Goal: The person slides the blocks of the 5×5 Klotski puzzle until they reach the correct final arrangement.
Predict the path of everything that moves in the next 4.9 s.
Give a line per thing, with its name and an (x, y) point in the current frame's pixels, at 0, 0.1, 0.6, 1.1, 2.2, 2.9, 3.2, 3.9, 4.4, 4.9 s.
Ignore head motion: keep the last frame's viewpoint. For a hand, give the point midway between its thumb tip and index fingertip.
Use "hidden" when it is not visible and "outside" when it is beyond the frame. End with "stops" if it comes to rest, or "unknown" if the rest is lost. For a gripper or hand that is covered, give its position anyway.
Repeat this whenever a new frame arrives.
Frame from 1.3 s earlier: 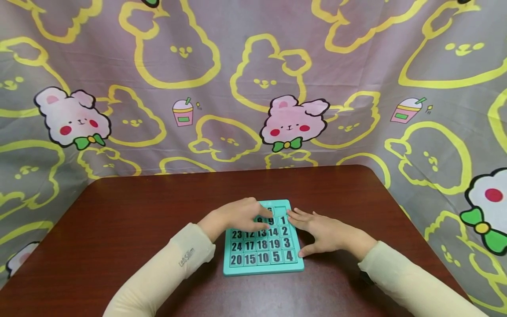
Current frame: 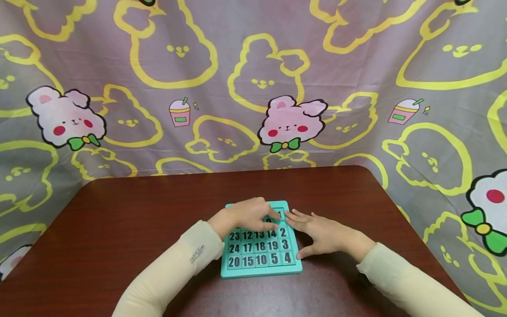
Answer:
number 2 tile: (283, 232) (283, 232) (283, 232) (282, 232) (280, 223) stops
number 3 tile: (284, 245) (284, 245) (284, 245) (284, 245) (284, 245) (284, 245) (285, 244) (283, 238) (282, 232) (283, 232)
left hand: (281, 225) (280, 224) (283, 227) (284, 243) (282, 235) (282, 248) (286, 258) (284, 255) (282, 247) (289, 260)

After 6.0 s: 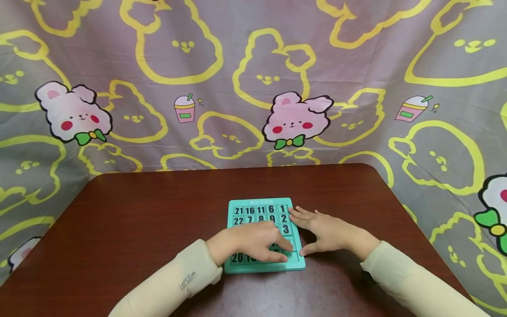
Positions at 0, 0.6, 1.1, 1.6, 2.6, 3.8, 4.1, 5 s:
number 5 tile: (277, 255) (277, 255) (278, 256) (284, 255) (291, 254) stops
number 10 tile: (264, 257) (264, 257) (264, 257) (264, 257) (266, 256) (277, 255) stops
left hand: (291, 258) (283, 253) (276, 267) (282, 267) (275, 267) (276, 270) (276, 268) (251, 268)

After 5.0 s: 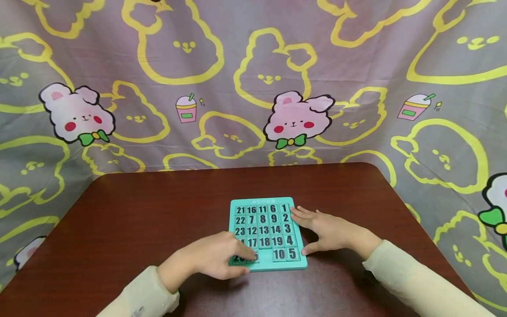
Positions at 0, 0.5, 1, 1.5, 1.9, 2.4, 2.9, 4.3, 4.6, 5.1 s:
number 15 tile: (253, 256) (260, 256) (266, 256) stops
number 20 tile: (239, 258) (239, 258) (239, 258) (239, 258) (239, 257) (244, 256) (253, 256) stops
number 24 tile: (240, 242) (240, 242) (240, 242) (240, 242) (240, 242) (240, 242) (240, 242) (240, 246) (239, 253) (239, 257)
left hand: (253, 267) (259, 269) (266, 270) (254, 263) (234, 266) (241, 269) (249, 270) (239, 257) (238, 263) (238, 257)

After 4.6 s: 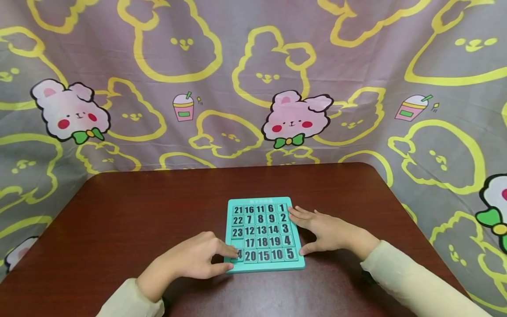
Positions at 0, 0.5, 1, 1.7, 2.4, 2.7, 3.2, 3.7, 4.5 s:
number 23 tile: (238, 232) (238, 232) (237, 233) (237, 236) (237, 244) stops
left hand: (235, 263) (236, 258) (237, 240) (235, 246) (235, 255) (236, 256) (236, 241) (239, 230) (238, 236)

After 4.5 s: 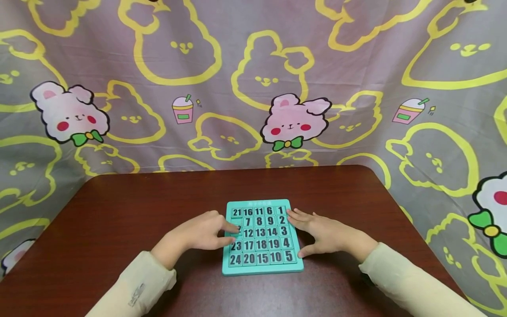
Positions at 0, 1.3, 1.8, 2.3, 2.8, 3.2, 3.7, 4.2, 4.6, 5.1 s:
number 21 tile: (237, 212) (236, 213) (237, 213) (236, 219) (236, 222) stops
number 16 tile: (248, 212) (248, 212) (248, 212) (248, 212) (248, 212) (248, 212) (248, 212) (248, 212) (244, 212) (238, 212)
left hand: (237, 238) (239, 223) (239, 220) (239, 225) (238, 231) (239, 225) (252, 220) (251, 223) (246, 222) (240, 223)

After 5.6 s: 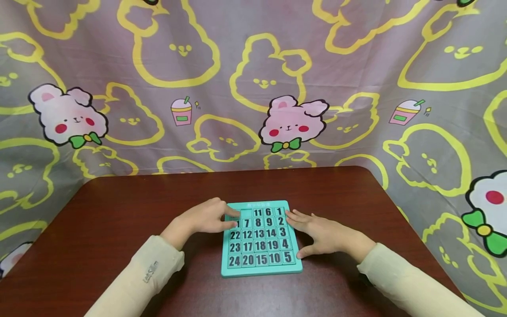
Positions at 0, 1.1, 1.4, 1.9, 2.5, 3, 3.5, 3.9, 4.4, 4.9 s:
number 11 tile: (258, 213) (258, 212) (255, 212) (247, 213) (247, 214) hidden hidden hidden hidden hidden
number 6 tile: (269, 212) (269, 212) (269, 212) (269, 212) (269, 212) (269, 212) (266, 211) (260, 212) stops
left hand: (239, 222) (263, 222) (260, 223) (250, 223) (260, 221) (269, 221) (270, 223) (263, 223) (259, 221) (272, 220)

